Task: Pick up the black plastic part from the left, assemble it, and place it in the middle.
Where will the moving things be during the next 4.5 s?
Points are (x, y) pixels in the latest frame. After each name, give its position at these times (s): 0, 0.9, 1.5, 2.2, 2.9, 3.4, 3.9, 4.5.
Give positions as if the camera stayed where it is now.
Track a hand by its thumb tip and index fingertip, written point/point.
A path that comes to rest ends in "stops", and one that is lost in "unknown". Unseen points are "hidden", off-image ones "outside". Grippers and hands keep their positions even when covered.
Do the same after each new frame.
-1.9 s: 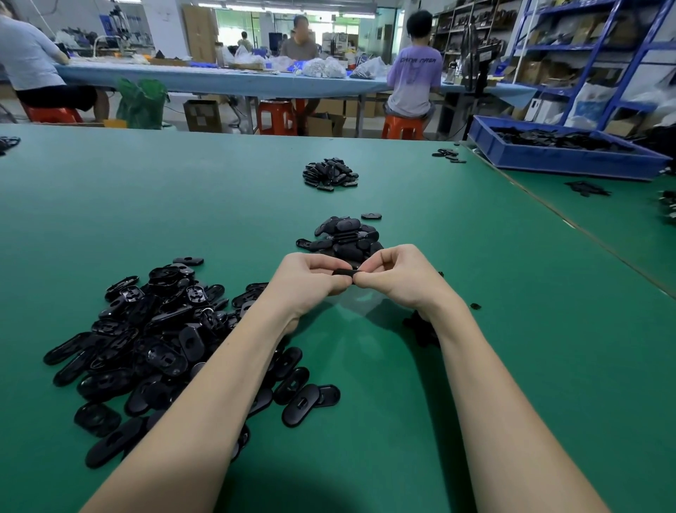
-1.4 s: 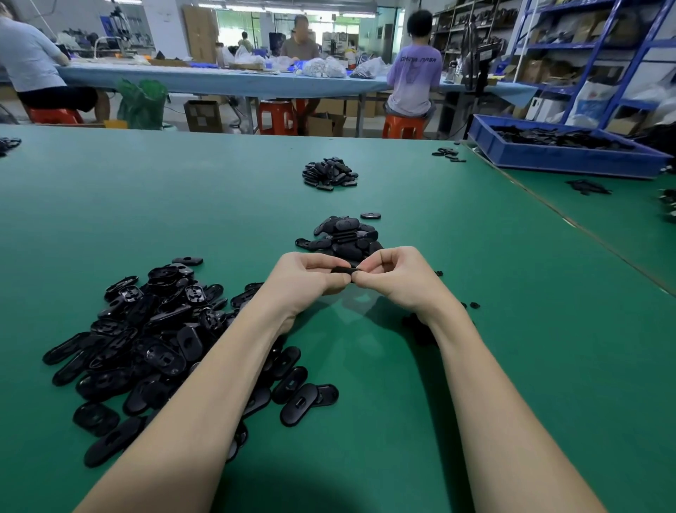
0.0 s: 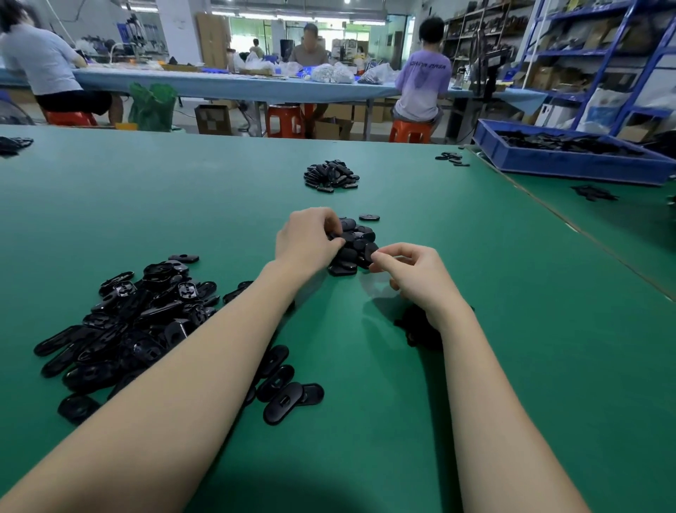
black oval plastic part: hidden hidden (304, 296) (348, 268) (348, 272) (346, 269) (344, 267) (341, 262)
left hand: (342, 238)/(341, 233) (313, 243)/(315, 247) (313, 242)/(314, 250) (338, 273)/(343, 268) (335, 277)/(343, 270) (335, 265)/(344, 264) (335, 263)/(343, 262) (333, 274)/(337, 265)
right hand: (375, 253)/(373, 260) (307, 296)/(306, 296) (301, 299)/(294, 288) (403, 251)/(396, 255) (414, 276)/(410, 273) (354, 269)/(353, 267) (350, 271)/(350, 267) (337, 271)/(347, 268)

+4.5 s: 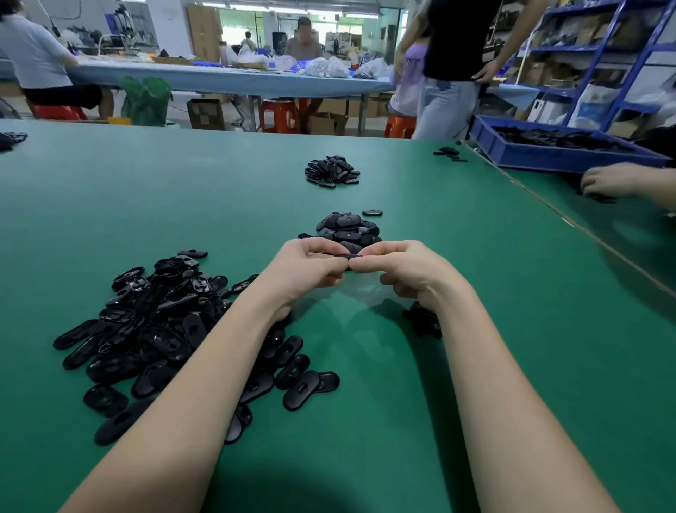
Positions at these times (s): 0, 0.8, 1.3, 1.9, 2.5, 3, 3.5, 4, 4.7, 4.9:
black oval plastic part: (350, 256) (345, 269) (350, 247) (348, 249) (348, 249) (348, 249) hidden hidden hidden hidden
black oval plastic part: hidden hidden hidden hidden hidden (344, 289) (362, 276) (363, 276) (376, 284) (379, 279)
left hand: (343, 268)/(346, 259) (346, 277)/(344, 270) (346, 253)/(347, 241) (334, 234)/(331, 236) (314, 236)/(319, 262) (329, 250)/(330, 259) (359, 275)/(367, 270) (363, 297)/(362, 273) (344, 302)/(331, 293) (386, 292)/(373, 273)
right hand: (347, 264)/(356, 262) (345, 277)/(359, 273) (373, 257)/(376, 257) (370, 261)/(369, 265) (290, 319)/(292, 306) (352, 274)/(352, 277) (375, 261)/(373, 267) (361, 262)/(368, 265) (376, 271)/(379, 272) (375, 271)/(383, 272)

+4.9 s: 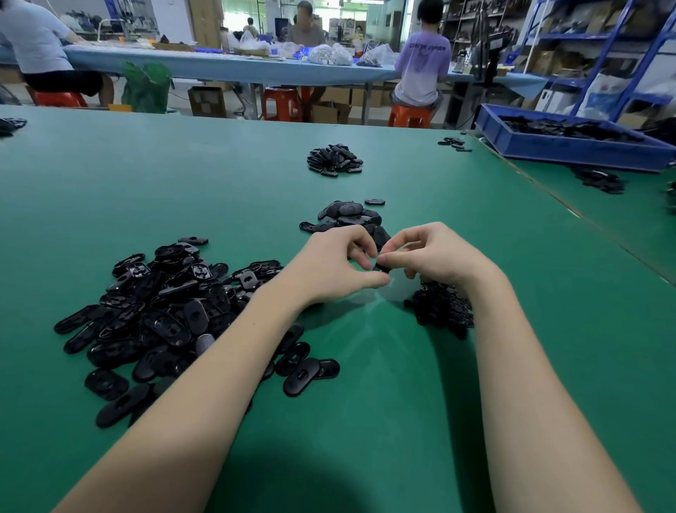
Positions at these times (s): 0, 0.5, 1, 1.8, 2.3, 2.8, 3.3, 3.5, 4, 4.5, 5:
black oval plastic part: (381, 268) (368, 275) (364, 267) (364, 251) (362, 249) (365, 250) (362, 246) (356, 247) (354, 254) (348, 245) (354, 215)
left hand: (388, 280)/(375, 261) (369, 275)/(366, 264) (353, 268)/(357, 259) (356, 261)/(354, 250) (357, 261)/(363, 238) (360, 263)/(368, 242) (359, 254)/(361, 235) (354, 257)/(353, 241) (355, 268)/(360, 255) (347, 251)/(345, 240) (312, 245)/(340, 243)
right hand: (377, 260)/(385, 261) (387, 275)/(391, 275) (394, 295)/(400, 290) (382, 259)/(380, 251) (371, 258)/(373, 255) (372, 254)/(375, 252) (362, 246)/(372, 251) (359, 247)/(368, 250) (363, 260)/(368, 259) (353, 254)/(357, 241) (362, 209)/(364, 211)

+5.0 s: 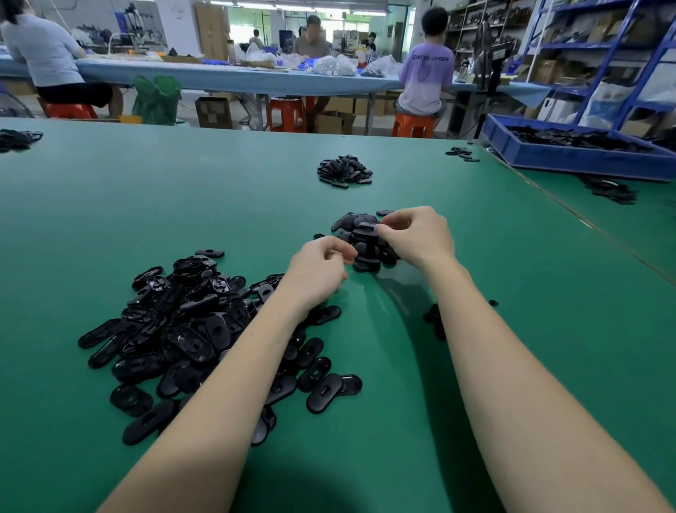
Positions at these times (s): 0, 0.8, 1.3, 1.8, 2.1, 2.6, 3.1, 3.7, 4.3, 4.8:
black oval plastic part: (325, 315) (323, 315) (377, 278) (371, 278) (373, 272) (377, 268) (377, 263) (377, 265) (371, 264) (368, 267)
left hand: (329, 258)/(356, 256) (338, 242)/(353, 252) (374, 274)/(380, 270) (364, 283)/(377, 265) (365, 265)/(365, 259) (369, 262)/(374, 256) (367, 266)/(370, 257) (369, 267)/(375, 260) (363, 276)/(366, 261) (368, 282)/(371, 269)
right hand: (377, 222)/(378, 223) (330, 318)/(328, 304) (388, 275)/(382, 270) (417, 298)/(419, 296) (422, 318)/(420, 312) (390, 261)/(391, 256) (389, 264)/(391, 264) (383, 266)/(388, 265) (375, 269)/(383, 269) (375, 274)/(383, 275)

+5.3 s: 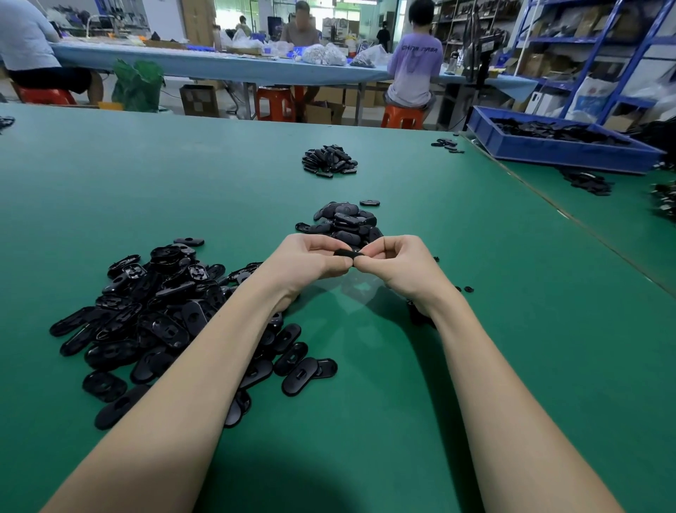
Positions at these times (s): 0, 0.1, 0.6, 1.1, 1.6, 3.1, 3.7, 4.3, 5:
left hand: (348, 268)/(349, 256) (347, 268)/(350, 255) (347, 269)/(348, 257) (348, 255)/(354, 234) (354, 254)/(351, 234) (356, 256)/(353, 235) (350, 257)/(349, 246) (348, 267)/(348, 252) (341, 247)/(339, 240)
right hand: (354, 262)/(360, 260) (354, 262)/(361, 259) (352, 261)/(361, 260) (360, 244)/(367, 241) (368, 239)/(366, 236) (359, 244)/(363, 242) (349, 253)/(364, 252) (352, 259)/(360, 259) (346, 251)/(347, 242)

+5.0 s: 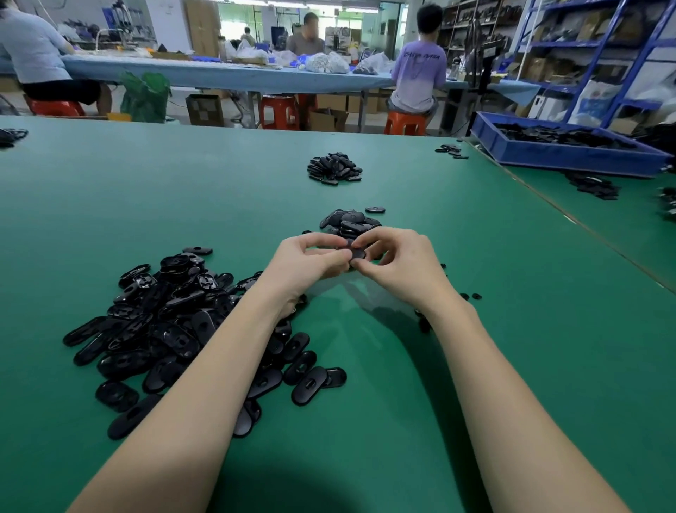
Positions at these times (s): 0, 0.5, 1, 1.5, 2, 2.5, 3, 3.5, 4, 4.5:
black oval plastic part: (356, 253) (351, 226) hidden hidden hidden hidden hidden hidden hidden hidden
black oval plastic part: hidden (293, 297) (296, 298) (357, 271) (358, 270) (364, 267) (363, 266) (369, 266) stops
small black round insert: hidden hidden hidden hidden hidden hidden hidden (384, 270) (372, 263) (369, 267)
left hand: (348, 256)/(346, 248) (315, 236)/(325, 246) (311, 237)/(319, 250) (355, 264)/(359, 261) (349, 271)/(363, 252) (359, 271)/(354, 258) (360, 268)/(361, 256) (367, 274)/(366, 258) (374, 276)/(368, 257) (368, 280)/(366, 262)
right hand: (353, 259)/(354, 250) (359, 216)/(364, 213) (302, 301)/(301, 297) (363, 257)/(361, 264) (411, 317)/(413, 304) (412, 313)/(407, 303) (401, 320)/(397, 306) (388, 269)/(382, 271) (379, 264)/(378, 263) (370, 265)/(376, 257)

